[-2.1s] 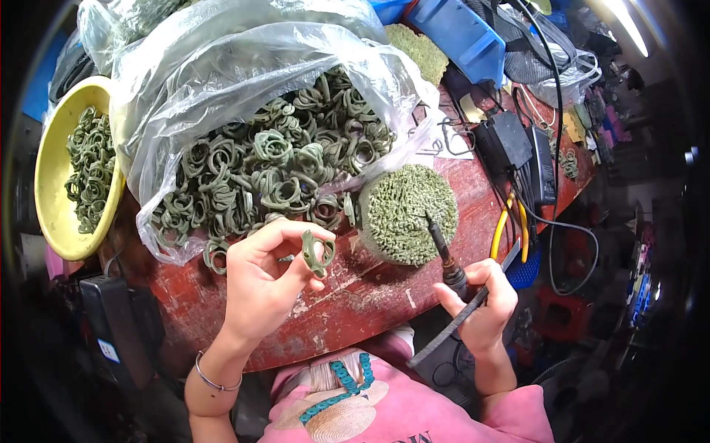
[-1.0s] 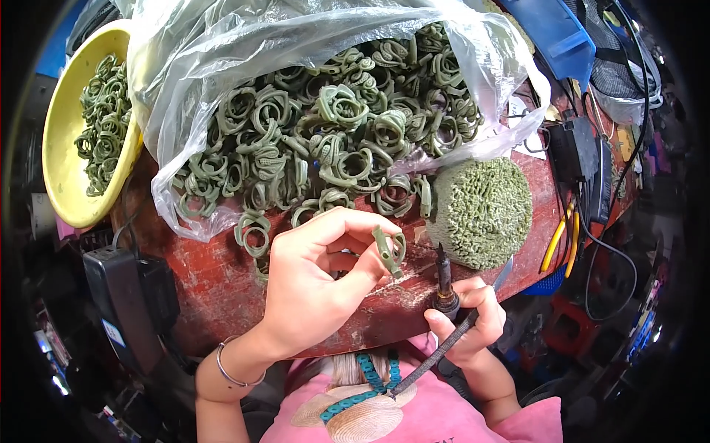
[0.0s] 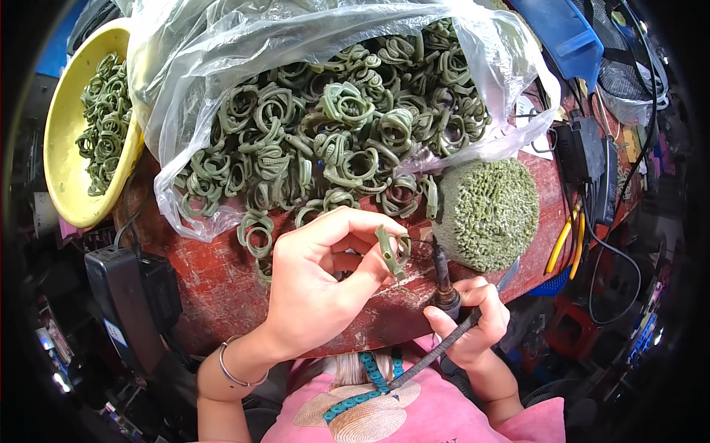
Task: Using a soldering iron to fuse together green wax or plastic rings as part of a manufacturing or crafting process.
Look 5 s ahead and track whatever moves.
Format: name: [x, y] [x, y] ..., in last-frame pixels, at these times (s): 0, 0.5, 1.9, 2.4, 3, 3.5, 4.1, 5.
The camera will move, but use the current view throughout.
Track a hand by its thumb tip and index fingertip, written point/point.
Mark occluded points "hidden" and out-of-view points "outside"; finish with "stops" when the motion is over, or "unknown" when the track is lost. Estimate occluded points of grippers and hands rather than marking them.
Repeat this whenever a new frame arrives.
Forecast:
green wax ring cluster: [393, 251] [393, 251] [392, 260] [403, 273] [428, 273] [437, 275] [419, 292] [417, 303]
soldering iron: [446, 295] [445, 295] [460, 303] [502, 327] [544, 283] [522, 303] [502, 309] [544, 330]
metal file with a blade tip: [459, 330] [460, 329] [465, 341] [504, 364] [548, 304] [515, 334] [515, 343] [587, 304]
left hand: [395, 245]/[400, 231] [396, 244]/[398, 229] [388, 253]/[392, 227] [381, 265]/[392, 233] [382, 264]/[402, 233] [391, 273]/[399, 236] [385, 287]/[396, 251] [386, 291]/[398, 267]
right hand: [412, 310]/[461, 303] [413, 309]/[461, 303] [426, 318]/[466, 306] [491, 346]/[482, 324] [532, 283]/[501, 267] [469, 328]/[470, 268] [439, 317]/[455, 287] [470, 317]/[469, 299]

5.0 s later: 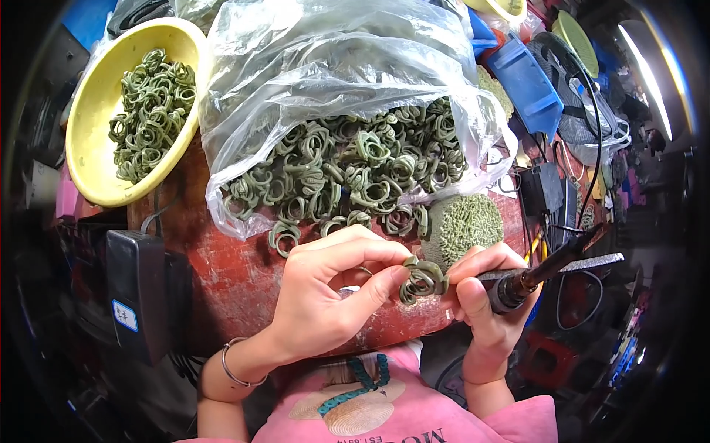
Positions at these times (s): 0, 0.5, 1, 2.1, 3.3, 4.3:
green wax ring cluster: [423, 280] [424, 280] [426, 284] [475, 322] [435, 291] [420, 295]
soldering iron: [511, 290] [507, 289] [516, 296] [567, 320] [527, 315] [512, 336]
metal file with a blade tip: [538, 269] [536, 268] [543, 280] [545, 310] [526, 300] [509, 320]
left hand: [399, 275]/[408, 257] [396, 271]/[407, 259] [399, 281]/[409, 263] [423, 323]/[422, 295] [403, 310]/[403, 290] [403, 315]/[395, 292]
right hand: [461, 283]/[457, 276] [454, 279]/[451, 279] [455, 286]/[458, 273] [514, 295]/[500, 288] [498, 299]/[483, 291] [476, 325]/[463, 305]

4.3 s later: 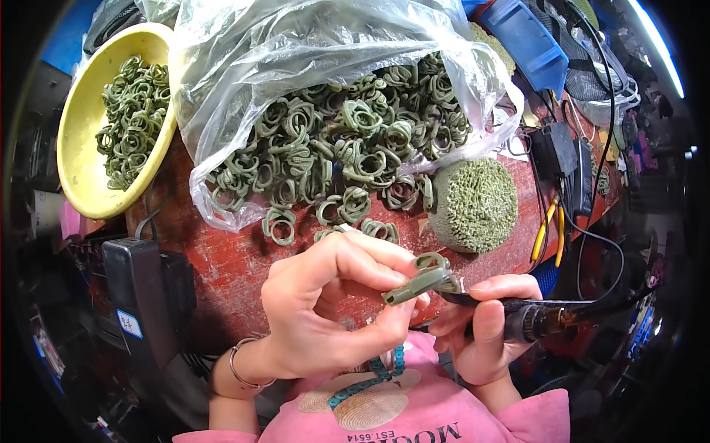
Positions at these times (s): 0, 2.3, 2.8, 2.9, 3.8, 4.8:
green wax ring cluster: [423, 279] [408, 236] stops
soldering iron: [530, 322] [454, 285] [455, 284] [457, 285] [465, 286] [465, 286]
metal file with a blade tip: [527, 303] [464, 316] [464, 316] [465, 317] [469, 317] [471, 318]
left hand: [406, 303]/[394, 279] [388, 256]/[388, 236] [388, 257]/[387, 235] [389, 257]/[389, 236] [392, 254]/[387, 235] [396, 256]/[381, 246]
right hand: [490, 311]/[474, 287] [423, 299]/[455, 277] [424, 298]/[455, 278] [425, 297]/[455, 278] [433, 297]/[458, 278] [436, 298]/[457, 281]

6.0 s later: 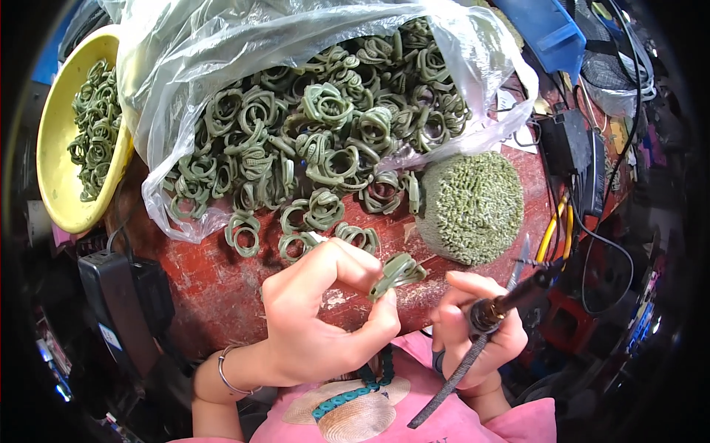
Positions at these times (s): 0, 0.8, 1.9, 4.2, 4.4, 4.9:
green wax ring cluster: [397, 275] [407, 320] [397, 291] [388, 285] [388, 285] [396, 290]
soldering iron: [488, 312] [497, 302] [469, 310] hidden [460, 308] [458, 308]
metal file with a blade tip: [475, 350] [491, 351] [475, 342] hidden [470, 342] [468, 342]
left hand: [389, 290]/[364, 289] [407, 312]/[414, 277] [405, 278]/[406, 258] [398, 272]/[399, 253] [397, 272]/[399, 253] [402, 279]/[402, 257]
right hand: [428, 312]/[449, 279] [440, 302]/[455, 273] [438, 320]/[460, 303] unknown

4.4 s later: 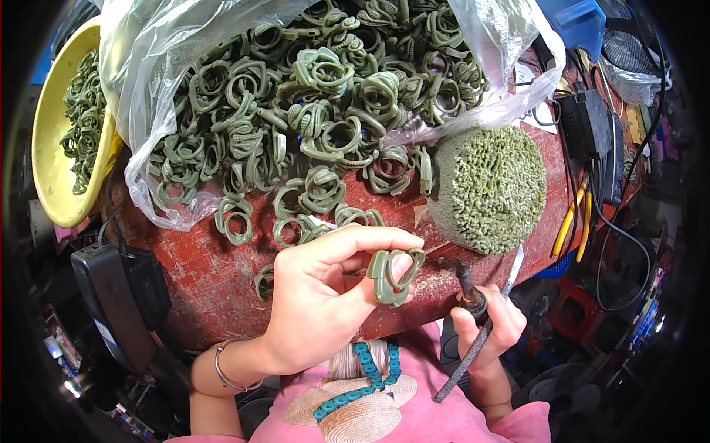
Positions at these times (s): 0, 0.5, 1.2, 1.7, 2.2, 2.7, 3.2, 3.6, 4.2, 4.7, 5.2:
green wax ring cluster: [395, 276] [404, 282] [404, 282] [404, 283] [404, 283] [401, 282] [402, 281] [387, 272] [331, 302] [336, 305] [339, 312]
soldering iron: [473, 300] [471, 300] [467, 299] [471, 300] [469, 298] [470, 299] [470, 296] [471, 287] [428, 299] [424, 299] [432, 305]
metal file with a blade tip: [481, 338] [480, 338] [479, 337] [481, 337] [479, 336] [479, 337] [481, 335] [479, 329] [446, 335] [448, 333] [458, 332]
left hand: [405, 262]/[407, 240] [410, 270]/[411, 244] [412, 271]/[411, 247] [412, 272]/[410, 247] [409, 274]/[410, 246] [410, 271]/[408, 246] [411, 270]/[410, 245] [396, 263]/[400, 236] [335, 297]/[338, 272] [331, 297]/[332, 279] [333, 305]/[331, 284]
right hand: [439, 309]/[468, 290] [437, 309]/[467, 290] [433, 310]/[465, 291] [436, 309]/[466, 293] [435, 309]/[466, 291] [436, 308]/[465, 290] [437, 308]/[465, 289] [421, 309]/[459, 264] [398, 316]/[428, 288] [400, 315]/[425, 288] [405, 318]/[434, 295]

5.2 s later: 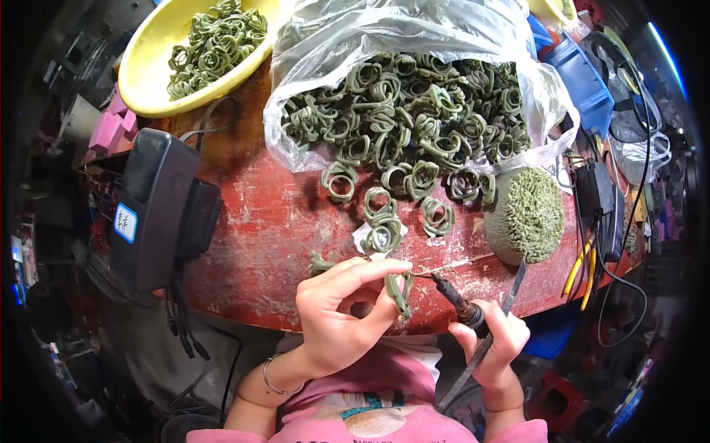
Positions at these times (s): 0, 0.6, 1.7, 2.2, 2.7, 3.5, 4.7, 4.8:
soldering iron: [468, 313] [469, 317] [471, 318] [471, 318] [472, 318] [482, 320] [528, 308] [519, 314]
metal file with a blade tip: [488, 341] [488, 342] [489, 343] [489, 342] [489, 342] [492, 345] [526, 341] [519, 345]
green wax ring cluster: [319, 265] [319, 265] [319, 265] [319, 265] [332, 243] [328, 251] stops
left hand: [393, 287]/[402, 261] [395, 284]/[396, 271] [398, 282]/[400, 269] [396, 282]/[400, 268] [392, 281]/[397, 269] [400, 288]/[399, 268] [401, 303]/[391, 284] [397, 302]/[390, 283]
right hand: [441, 326]/[471, 305] [437, 331]/[469, 307] [438, 331]/[470, 311] [437, 330]/[470, 308] [437, 331]/[470, 310] [443, 331]/[472, 313] [516, 308]/[517, 305] [503, 316]/[509, 309]

